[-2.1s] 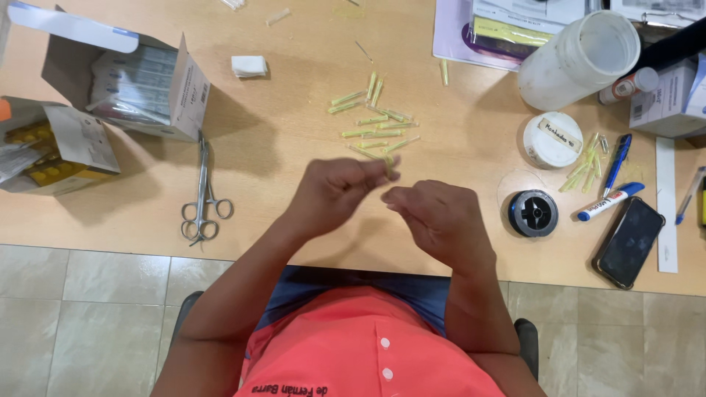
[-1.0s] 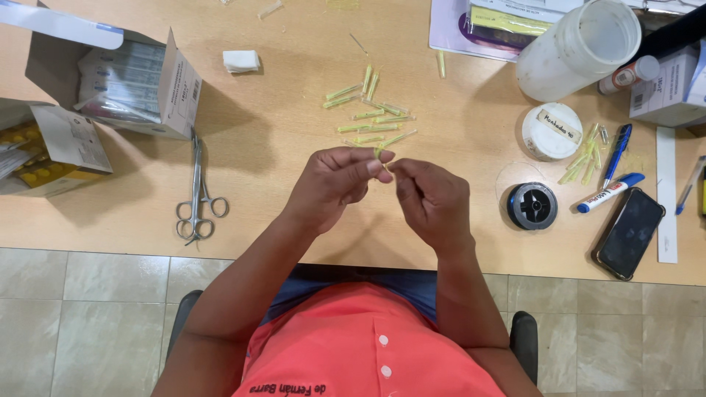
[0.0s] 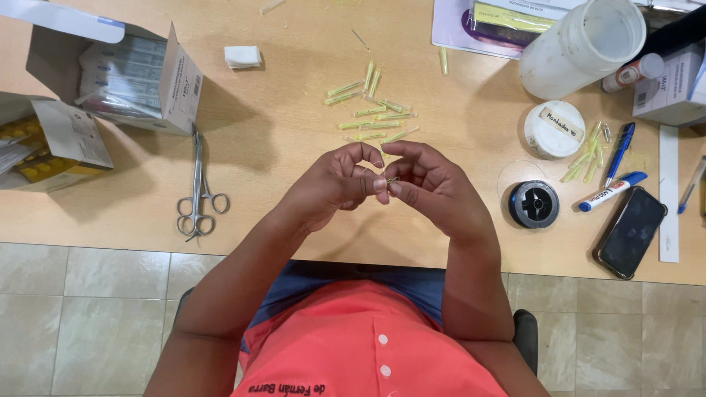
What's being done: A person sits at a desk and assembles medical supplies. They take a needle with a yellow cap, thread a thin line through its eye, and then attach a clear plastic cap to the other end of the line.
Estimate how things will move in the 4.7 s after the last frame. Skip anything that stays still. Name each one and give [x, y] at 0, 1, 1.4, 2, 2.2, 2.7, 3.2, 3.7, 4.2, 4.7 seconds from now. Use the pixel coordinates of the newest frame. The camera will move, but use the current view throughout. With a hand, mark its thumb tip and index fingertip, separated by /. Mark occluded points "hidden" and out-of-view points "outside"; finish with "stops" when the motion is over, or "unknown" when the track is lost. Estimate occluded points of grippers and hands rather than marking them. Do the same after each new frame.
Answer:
yellow needle hub: [388, 183] [394, 195] [394, 189] [398, 185] [398, 181] [397, 171] [396, 170] [394, 169] [386, 162] [369, 126]
left hand: [387, 184]/[386, 166] [390, 192]/[390, 159] [392, 187]/[393, 155] [390, 179]/[391, 151] [390, 178]/[391, 152] [395, 176]/[394, 161] [391, 175]/[395, 165] [389, 175]/[388, 162] [386, 170]/[384, 155] [369, 134]/[366, 122]
right hand: [389, 190]/[388, 149] [387, 184]/[384, 173] [387, 186]/[388, 162] [391, 198]/[391, 175] [393, 188]/[394, 179] [400, 171]/[404, 167] [404, 175]/[402, 173] [406, 166]/[401, 164] [381, 176]/[386, 165] [366, 138]/[368, 129]

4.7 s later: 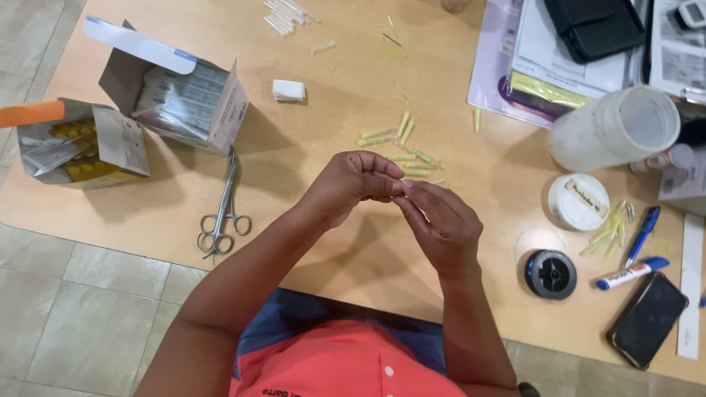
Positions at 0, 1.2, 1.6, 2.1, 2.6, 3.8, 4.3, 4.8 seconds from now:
yellow needle hub: [403, 182] hidden hidden [420, 187] [421, 204] [423, 211] [418, 216] [419, 216]
clear plastic cap: hidden hidden hidden [399, 180] [407, 205] [412, 208] [408, 217] hidden
left hand: [400, 188]/[398, 175] [339, 55]/[336, 37] [307, 53]/[312, 52] [386, 184]/[398, 185] [403, 202]/[418, 199] [406, 206]/[425, 202] [409, 216]/[431, 202] [409, 217]/[428, 204]
right hand: [399, 194]/[403, 187] [430, 172]/[426, 172] [434, 171]/[430, 172] [429, 181]/[430, 187] [433, 203]/[433, 206] [437, 212]/[435, 212] [433, 218]/[430, 217] [432, 216]/[429, 215]

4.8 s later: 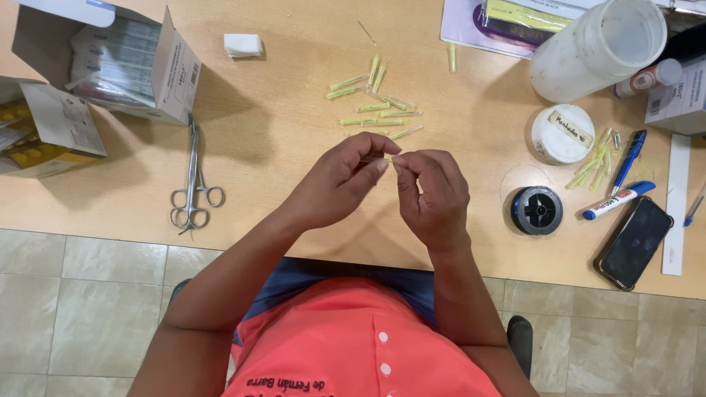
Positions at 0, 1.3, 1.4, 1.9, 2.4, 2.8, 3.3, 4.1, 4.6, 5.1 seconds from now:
yellow needle hub: [390, 161] [397, 162] [396, 162] [401, 170] [407, 160] [404, 166] [401, 164] [395, 162] [397, 165] [401, 178]
clear plastic cap: hidden hidden hidden hidden [395, 158] [381, 163] [372, 171] [386, 165] hidden hidden
left hand: [380, 164]/[399, 148] [382, 162]/[388, 157] [383, 162]/[388, 158] [391, 169]/[397, 166] [390, 161]/[398, 159] [392, 166]/[398, 161] [387, 178]/[387, 178] [384, 155]/[393, 163] [394, 169]/[398, 166] [398, 180]/[397, 180]
right hand: [403, 158]/[400, 159] [406, 159]/[405, 161] [406, 161]/[405, 161] [402, 173]/[406, 160] [403, 178]/[421, 161] [392, 182]/[411, 150] [395, 173]/[392, 177] [406, 159]/[406, 162] [400, 161]/[402, 166] [401, 181]/[410, 175]

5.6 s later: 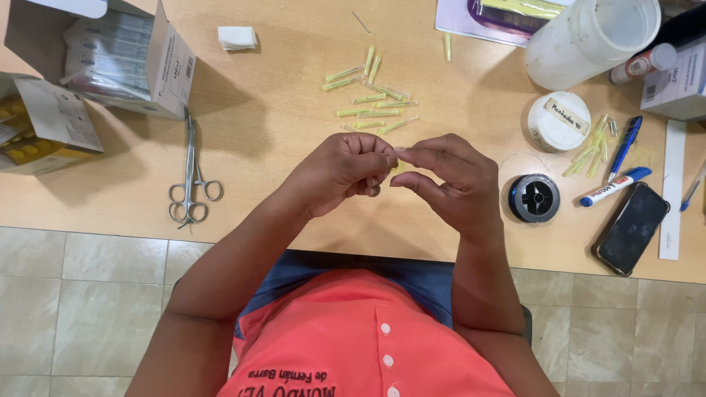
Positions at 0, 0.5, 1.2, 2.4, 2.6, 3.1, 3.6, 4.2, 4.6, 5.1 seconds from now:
left hand: [390, 165]/[394, 165] [396, 169]/[398, 165] [398, 166]/[398, 166] [393, 151]/[395, 161] [392, 153]/[394, 160] [395, 179]/[396, 176] [396, 180]/[395, 174] [393, 182]/[394, 176] [393, 181]/[393, 175] [390, 175]/[389, 170]
right hand: [394, 176]/[401, 152] [399, 167]/[406, 159] [400, 168]/[406, 158] [410, 163]/[412, 162] [407, 162]/[408, 162] [407, 169]/[412, 166] [407, 174]/[420, 166] [407, 177]/[411, 176] [404, 180]/[405, 174] [399, 173]/[397, 165]

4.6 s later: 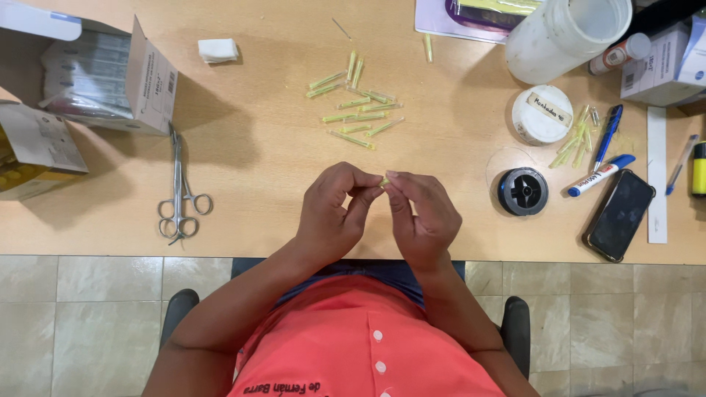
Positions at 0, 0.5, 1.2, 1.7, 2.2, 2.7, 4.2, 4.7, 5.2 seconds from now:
yellow needle hub: [385, 181] [380, 176] [441, 134] [478, 109] stops
left hand: [379, 185]/[378, 180] [376, 179]/[374, 175] [354, 125]/[348, 117] [354, 138]/[350, 128] [365, 142]/[353, 99] [294, 49]/[309, 21] [363, 132]/[378, 109] [372, 161]/[372, 155] [374, 153]/[377, 149]
right hand: [389, 184]/[389, 178] [384, 177]/[382, 170] [501, 143]/[503, 145] [408, 99]/[414, 99] [480, 103]/[483, 101] [529, 203]/[523, 198] [385, 138]/[384, 141] [385, 157]/[387, 152] [384, 153]/[389, 150]

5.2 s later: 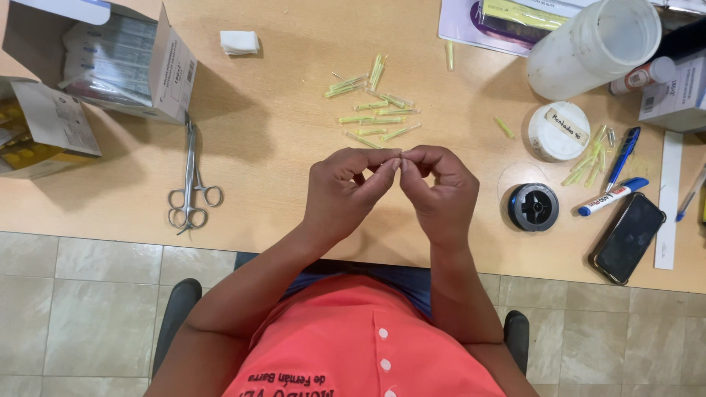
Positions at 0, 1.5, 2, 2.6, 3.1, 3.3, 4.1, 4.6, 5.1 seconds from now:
thin bare metal needle: [340, 77] [340, 77] [342, 110] [344, 118] [342, 117] [345, 117] stops
left hand: [395, 162]/[397, 158] [401, 170]/[404, 160] [407, 164]/[407, 158] [401, 173]/[401, 167] [401, 173]/[401, 168] [400, 171]/[396, 163] [389, 166]/[389, 166] [396, 173]/[393, 173] [397, 175]/[389, 177]
right hand: [403, 162]/[407, 159] [421, 163]/[418, 163] [423, 161]/[422, 161] [419, 166]/[423, 167] [411, 170]/[414, 173] [412, 170]/[415, 173] [414, 168]/[423, 165] [401, 170]/[432, 188] [400, 174]/[437, 186]

